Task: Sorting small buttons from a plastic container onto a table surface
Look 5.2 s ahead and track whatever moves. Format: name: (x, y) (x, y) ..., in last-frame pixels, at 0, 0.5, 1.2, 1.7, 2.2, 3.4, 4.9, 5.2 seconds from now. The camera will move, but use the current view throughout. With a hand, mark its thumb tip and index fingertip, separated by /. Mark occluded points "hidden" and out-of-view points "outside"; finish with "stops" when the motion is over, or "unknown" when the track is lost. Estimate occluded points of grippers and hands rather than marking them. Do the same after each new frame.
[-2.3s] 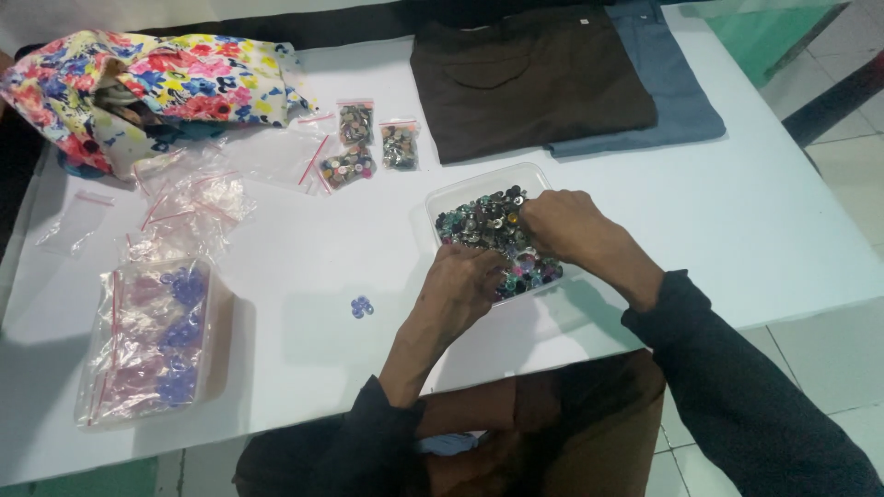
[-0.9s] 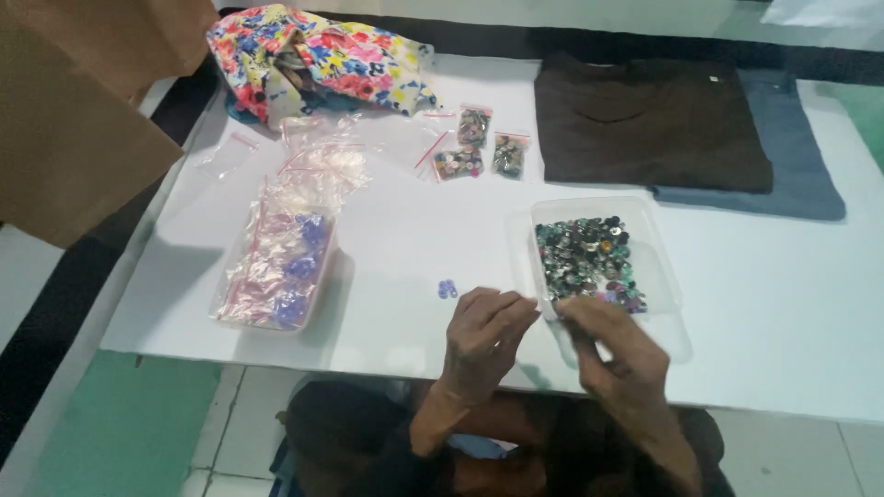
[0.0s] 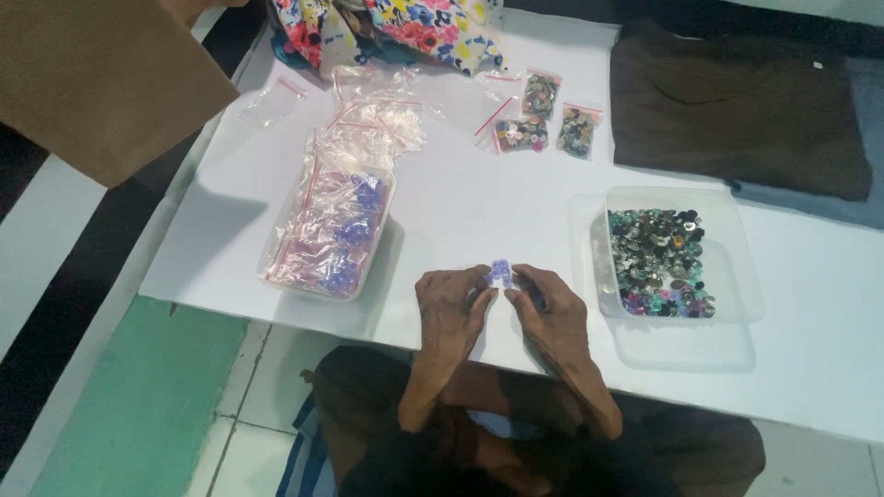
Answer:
left hand: (497, 290)/(489, 272) (499, 290)/(493, 268) (637, 278)/(665, 264) (628, 280)/(663, 246) (620, 285)/(656, 250) (617, 275)/(658, 250) (666, 248)/(676, 239) (671, 246)/(677, 239)
right hand: (507, 291)/(518, 268) (509, 293)/(522, 262) (704, 287)/(677, 273) (696, 268)/(656, 253) (695, 298)/(681, 293) (677, 270)/(671, 266) (643, 289)/(642, 297) (641, 303)/(641, 307)

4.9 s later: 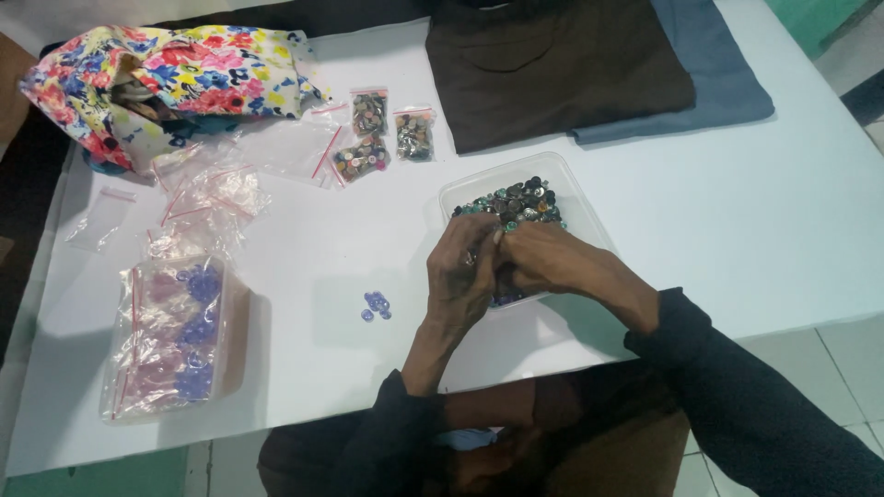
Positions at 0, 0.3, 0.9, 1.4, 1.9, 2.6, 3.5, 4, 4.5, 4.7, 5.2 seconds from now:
left hand: (495, 234)/(500, 223) (496, 233)/(498, 224) (496, 234)/(499, 224) (500, 234)/(507, 222) (504, 236)/(507, 223) (509, 239)/(515, 231) (374, 328)/(361, 312) (375, 326)/(364, 305) (381, 343)/(354, 310) (327, 335)/(325, 311) (294, 300)/(288, 271)
right hand: (508, 274)/(512, 281) (512, 287)/(517, 290) (511, 284)/(512, 284) (530, 235)/(511, 221) (535, 239)/(517, 209) (520, 228)/(510, 215) (378, 325)/(385, 304) (380, 318)/(379, 288) (377, 323)/(371, 287) (375, 309)/(381, 278) (259, 233)/(230, 209)

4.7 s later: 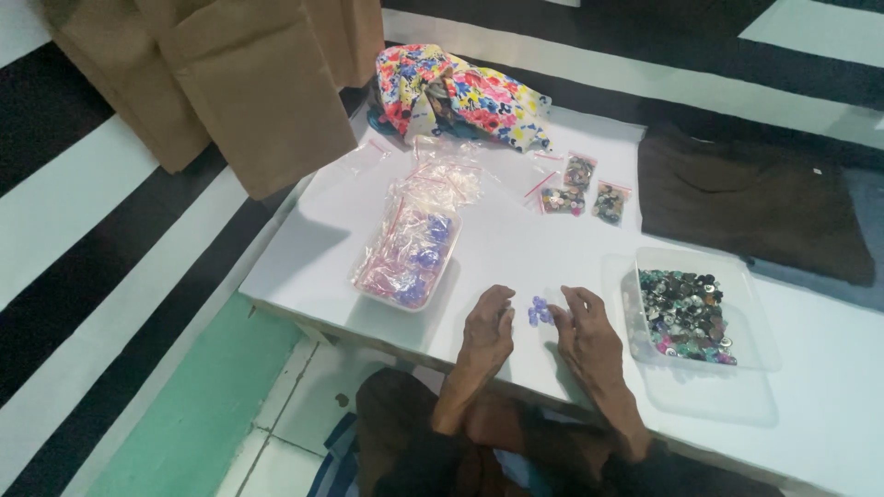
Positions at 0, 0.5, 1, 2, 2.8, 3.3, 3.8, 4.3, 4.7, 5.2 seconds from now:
small clear zip bag with red seal: hidden hidden (453, 195) (506, 196) (555, 309) (570, 328) (562, 318) (575, 325) (564, 320) (502, 318)
left hand: (508, 310)/(515, 291) (479, 275)/(484, 252) (476, 268)/(481, 243) (490, 260)/(484, 247) (553, 295)/(551, 292) (581, 315)/(580, 313) (541, 333)/(559, 326) (556, 338)/(567, 331) (543, 326)/(557, 322) (487, 317)/(498, 310)
right hand: (553, 309)/(563, 289) (477, 217)/(468, 191) (463, 213)/(460, 205) (512, 186)/(511, 188) (573, 313)/(570, 308) (576, 334)/(571, 318) (601, 338)/(579, 327) (606, 340)/(588, 343) (586, 326)/(573, 329) (553, 332)/(547, 318)

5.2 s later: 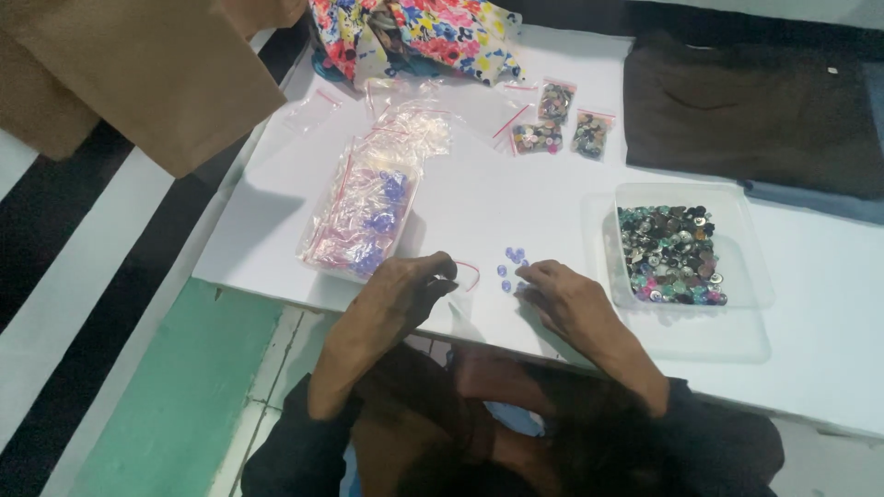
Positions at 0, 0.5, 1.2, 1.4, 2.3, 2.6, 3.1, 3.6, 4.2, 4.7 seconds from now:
small clear zip bag with red seal: (463, 289) (476, 291) (496, 287) (481, 273) (489, 273) (488, 279) (470, 267) (480, 269) stops
small purple-blue buttons: (512, 265) (512, 265) (512, 265) (512, 265) (512, 265) (509, 268) (504, 272) (515, 259) (507, 263) (478, 286)
left hand: (446, 290)/(457, 281) (466, 284)/(472, 272) (495, 276)/(499, 261) (467, 272)/(474, 256) (474, 269)/(482, 251) (474, 276)/(483, 256) (445, 274)/(464, 253) (453, 275)/(473, 258) (460, 272)/(474, 255) (460, 274)/(471, 256)
right hand: (526, 294)/(520, 279) (522, 288)/(518, 278) (519, 265)/(504, 242) (537, 252)/(529, 239) (518, 260)/(515, 244) (496, 259)/(490, 241) (514, 273)/(505, 261) (534, 267)/(524, 247) (520, 249)/(518, 236) (498, 252)/(488, 230)

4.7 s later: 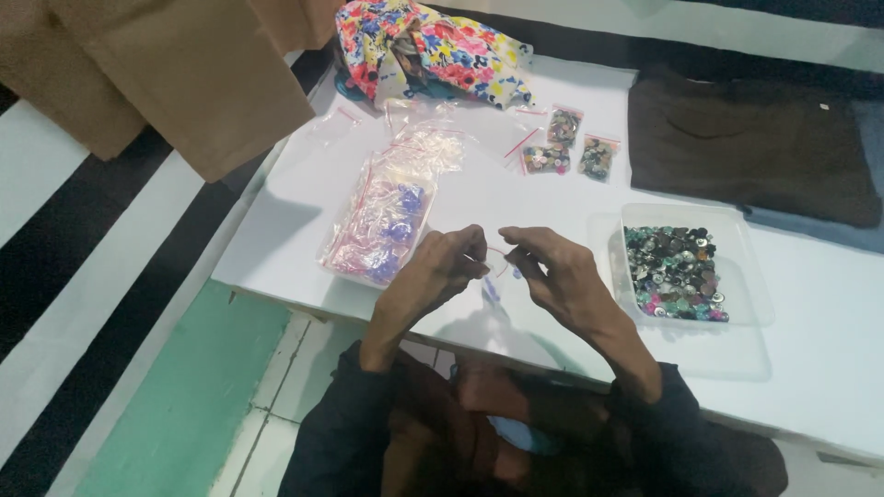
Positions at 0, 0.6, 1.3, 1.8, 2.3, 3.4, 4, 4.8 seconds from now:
small clear zip bag with red seal: (492, 276) (488, 273) (503, 277) (510, 270) (505, 262) (502, 247) (389, 202) (387, 213)
small purple-blue buttons: (490, 290) (487, 286) (503, 291) (509, 287) (503, 276) (507, 268) (399, 225) (392, 230)
left hand: (474, 277)/(484, 260) (469, 272)/(479, 259) (485, 279)/(497, 264) (503, 268)/(504, 257) (516, 247)/(503, 237) (492, 225)/(486, 232) (367, 183)/(360, 183) (365, 192)/(373, 175)
right hand: (511, 257)/(501, 235) (519, 274)/(515, 269) (513, 263)/(504, 246) (515, 278)/(524, 234) (523, 250)/(519, 225) (513, 252)/(516, 237) (406, 179)/(409, 157) (404, 216)/(391, 191)

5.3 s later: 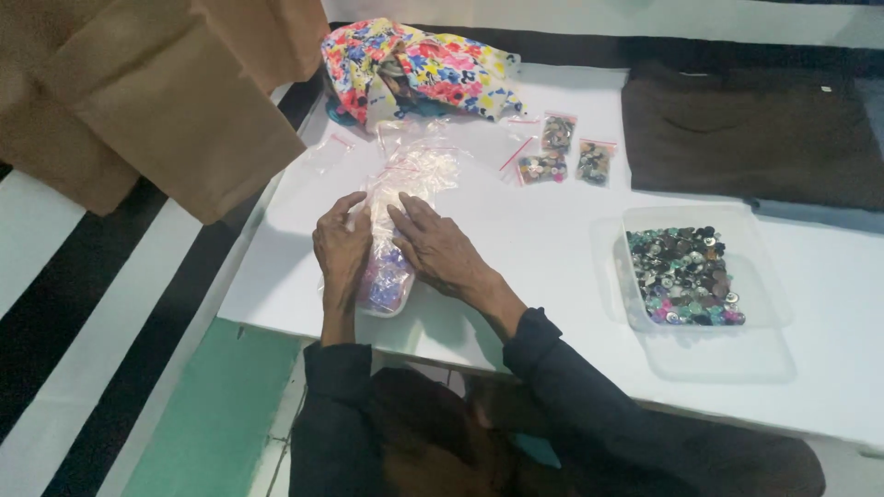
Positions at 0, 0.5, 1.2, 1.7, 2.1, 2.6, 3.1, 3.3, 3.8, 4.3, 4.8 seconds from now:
small clear zip bag with red seal: (384, 235) (400, 221) stops
small purple-blue buttons: (391, 253) (413, 225) stops
left hand: (365, 212)/(365, 195) (364, 193)/(358, 191) (677, 279)/(685, 258) (673, 318)/(668, 309) (685, 280)/(690, 279) (688, 253)/(701, 245) (667, 306)/(654, 309) (660, 298)/(653, 304) (659, 301)/(655, 299) (663, 290)/(678, 289) (677, 280)/(686, 273)
right hand: (395, 241)/(383, 207) (426, 239)/(432, 201) (675, 295)/(670, 295) (714, 313)/(705, 312) (707, 274)/(697, 265) (679, 317)/(673, 319) (691, 301)/(683, 301) (693, 303)/(685, 299) (715, 305)/(709, 301) (719, 290)/(716, 285) (724, 272)/(711, 269)

